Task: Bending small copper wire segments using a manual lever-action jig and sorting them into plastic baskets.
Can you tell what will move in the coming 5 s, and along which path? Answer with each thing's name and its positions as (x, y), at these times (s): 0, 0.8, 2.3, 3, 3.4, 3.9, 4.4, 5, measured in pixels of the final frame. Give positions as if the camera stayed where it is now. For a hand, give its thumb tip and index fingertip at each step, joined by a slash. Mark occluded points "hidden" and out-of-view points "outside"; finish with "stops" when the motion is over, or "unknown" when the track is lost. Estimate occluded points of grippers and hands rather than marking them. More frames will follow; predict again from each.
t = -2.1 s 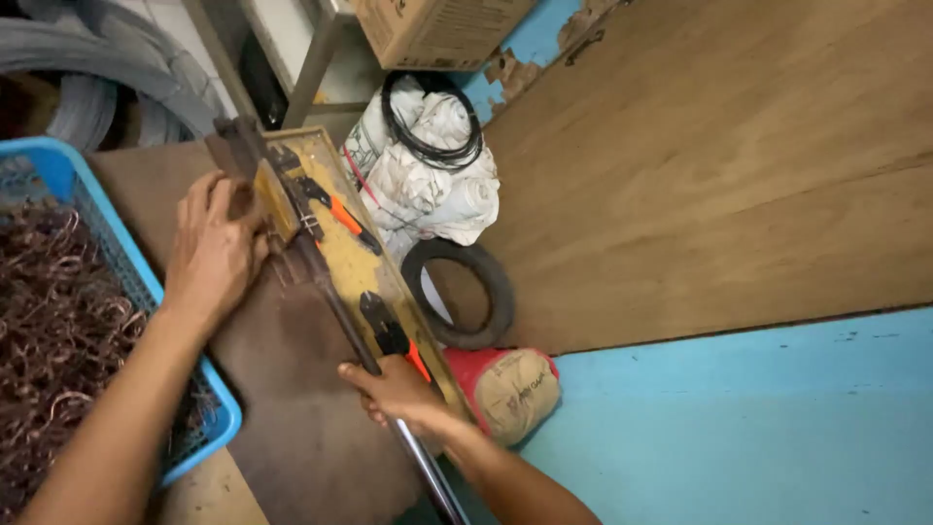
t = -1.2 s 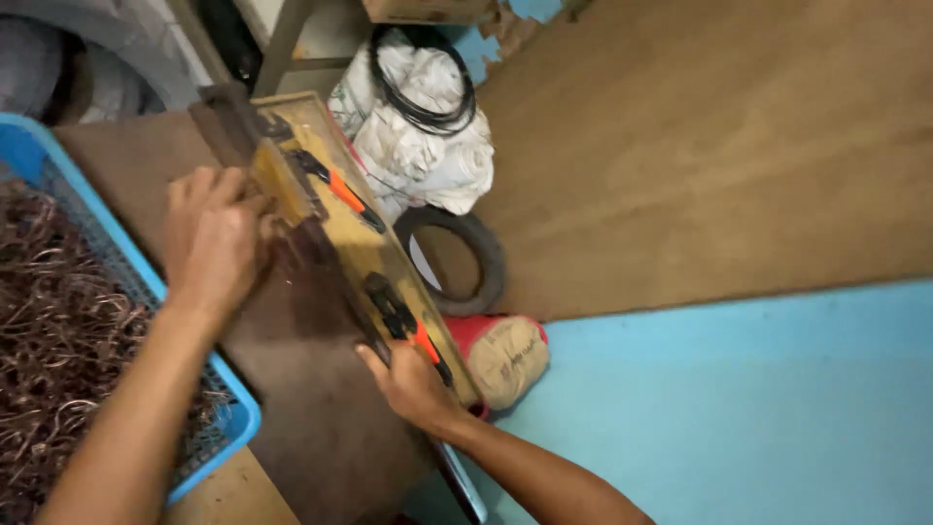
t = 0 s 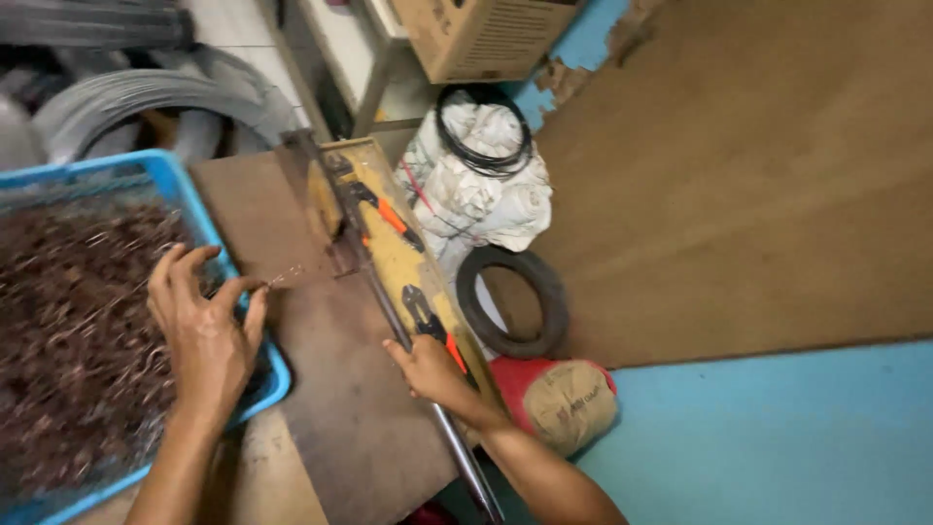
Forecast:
long steel lever handle: (407, 347) (410, 362) (414, 378) stops
small copper wire segment: hidden hidden hidden hidden hidden hidden (36, 520) (178, 467)
left hand: (264, 295)/(252, 290) (174, 389)/(107, 379) outside outside outside outside outside/(25, 510) (178, 496)/(174, 472)
right hand: (389, 346)/(404, 371) (395, 364)/(407, 387) (292, 406)/(314, 366) outside outside outside outside (193, 477)/(191, 466)

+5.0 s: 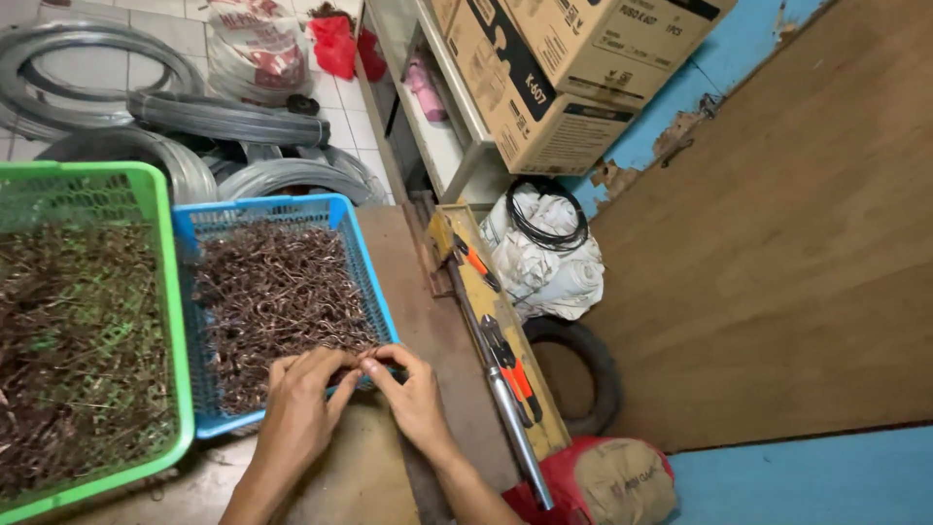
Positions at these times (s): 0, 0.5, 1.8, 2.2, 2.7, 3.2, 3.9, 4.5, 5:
long steel lever handle: (491, 367) (491, 367) (512, 329) (525, 318) (527, 315) (512, 339) (506, 341) stops
small copper wire segment: (360, 360) (436, 340) (437, 277) (445, 258) (445, 256) (439, 251) (438, 251) (436, 251) hidden
left hand: (357, 380)/(356, 365) (421, 365)/(415, 350) (422, 287)/(413, 280) (432, 261)/(422, 258) (434, 257)/(423, 259) (433, 252)/(429, 246) (434, 250)/(428, 246) (432, 250)/(429, 242) (436, 242)/(435, 242)
right hand: (370, 366)/(366, 363) (442, 342)/(441, 338) (504, 341)/(503, 345) (516, 327)/(513, 334) (518, 323)/(513, 332) (502, 342)/(503, 350) (496, 343)/(501, 357) (490, 344)/(503, 356) (490, 345)/(509, 334)

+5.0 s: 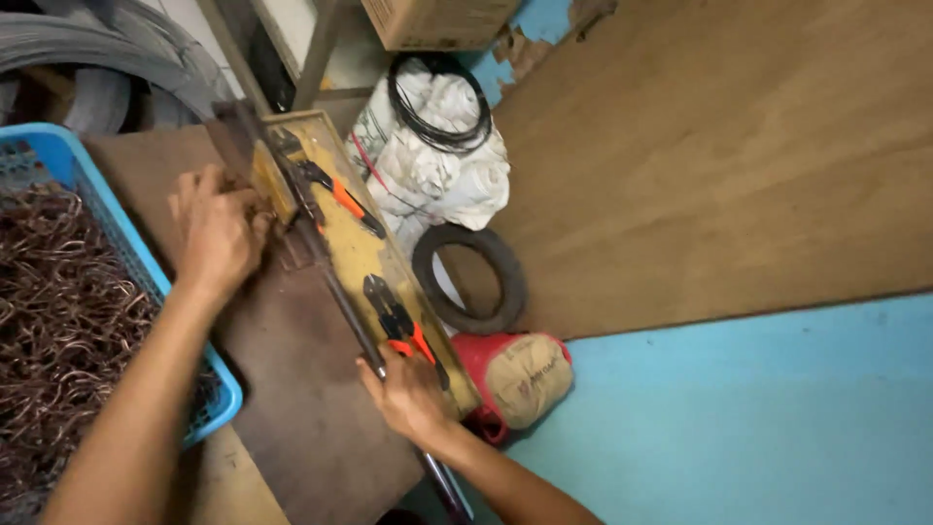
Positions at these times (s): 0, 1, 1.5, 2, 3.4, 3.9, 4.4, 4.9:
long steel lever handle: (375, 362) (382, 362) (374, 382) (372, 387) (388, 380) stops
small copper wire segment: hidden hidden (289, 296) (162, 374) hidden hidden hidden hidden
left hand: (263, 211)/(262, 208) (275, 222)/(270, 210) (271, 305)/(259, 304) (147, 401)/(125, 404) outside outside outside outside
right hand: (362, 362)/(388, 343) (370, 365)/(390, 343) (360, 396)/(385, 395) (356, 403)/(372, 402) outside outside outside outside/(102, 508)

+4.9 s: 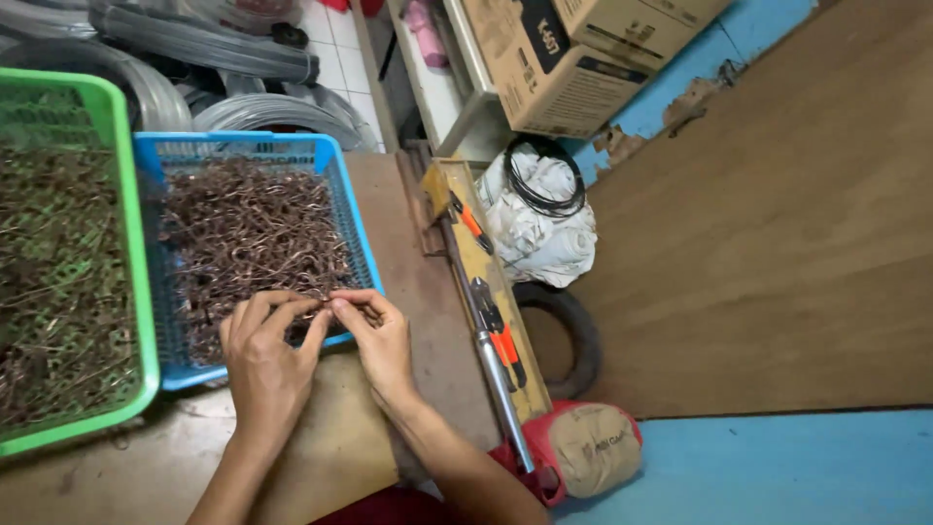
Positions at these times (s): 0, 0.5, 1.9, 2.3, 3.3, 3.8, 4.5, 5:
long steel lever handle: (483, 334) (483, 334) (510, 291) (513, 291) (500, 311) (495, 311) (496, 315) (487, 325)
small copper wire segment: (325, 303) (409, 292) (420, 230) (433, 222) (429, 208) hidden hidden hidden
left hand: (326, 319)/(313, 305) (405, 303)/(399, 294) (413, 234)/(407, 230) (420, 226)/(413, 223) (428, 207)/(422, 204) (436, 196)/(430, 196) (443, 200)/(443, 192) (431, 214)/(431, 201)
right hand: (339, 310)/(335, 299) (421, 290)/(415, 283) (507, 292)/(500, 306) (511, 293)/(501, 309) (486, 315)/(498, 328) (481, 314)/(502, 301) (484, 326)/(494, 324) (474, 334)/(487, 325)

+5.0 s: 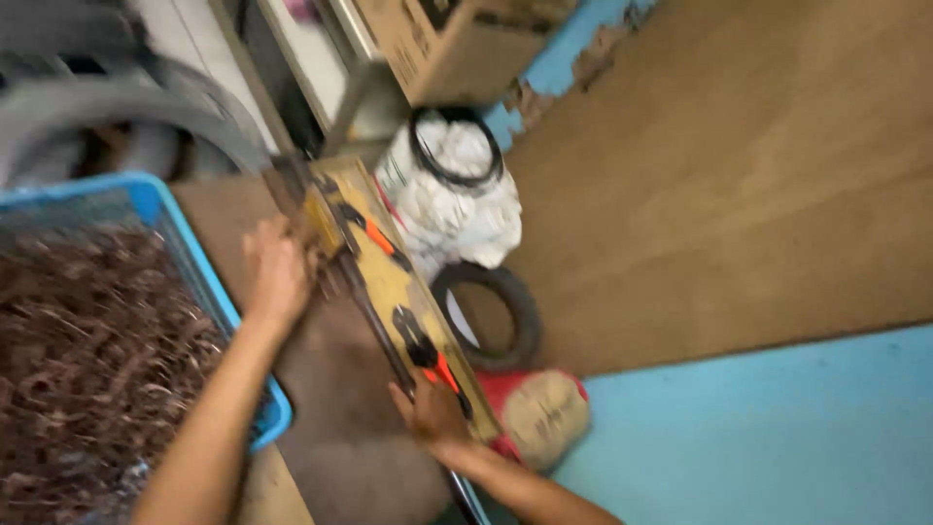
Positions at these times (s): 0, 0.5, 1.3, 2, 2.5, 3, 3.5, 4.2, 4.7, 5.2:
long steel lever handle: (405, 382) (420, 406) (428, 410) (414, 408) (395, 446) stops
left hand: (312, 255)/(310, 236) (310, 259)/(312, 252) (233, 370)/(215, 361) (147, 460)/(109, 450) outside outside outside outside outside outside
right hand: (394, 390)/(409, 372) (400, 416)/(414, 414) (408, 416)/(423, 419) (400, 412)/(421, 384) (320, 435)/(335, 385) outside outside outside outside outside

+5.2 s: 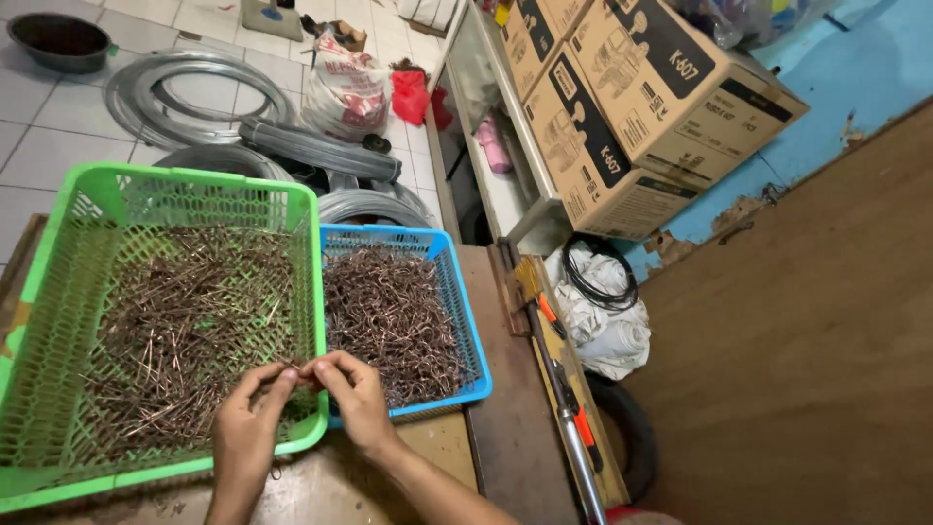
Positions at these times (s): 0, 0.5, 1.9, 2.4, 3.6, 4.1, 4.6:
long steel lever handle: (563, 408) (563, 408) (586, 392) (586, 381) (605, 366) (605, 365) (595, 379)
small copper wire segment: (302, 373) (334, 368) (541, 341) hidden (525, 297) (529, 294) (521, 288)
left hand: (286, 382)/(290, 374) (327, 390)/(324, 380) (520, 354)/(517, 345) (520, 329)/(514, 323) (520, 298)/(515, 297) (523, 297)/(517, 298) (518, 289)/(514, 284)
right hand: (318, 369)/(305, 375) (340, 374)/(337, 354) (582, 396)/(598, 381) (598, 402)/(593, 399) (626, 382)/(616, 383) (625, 382)/(617, 382) (613, 394)/(613, 402)

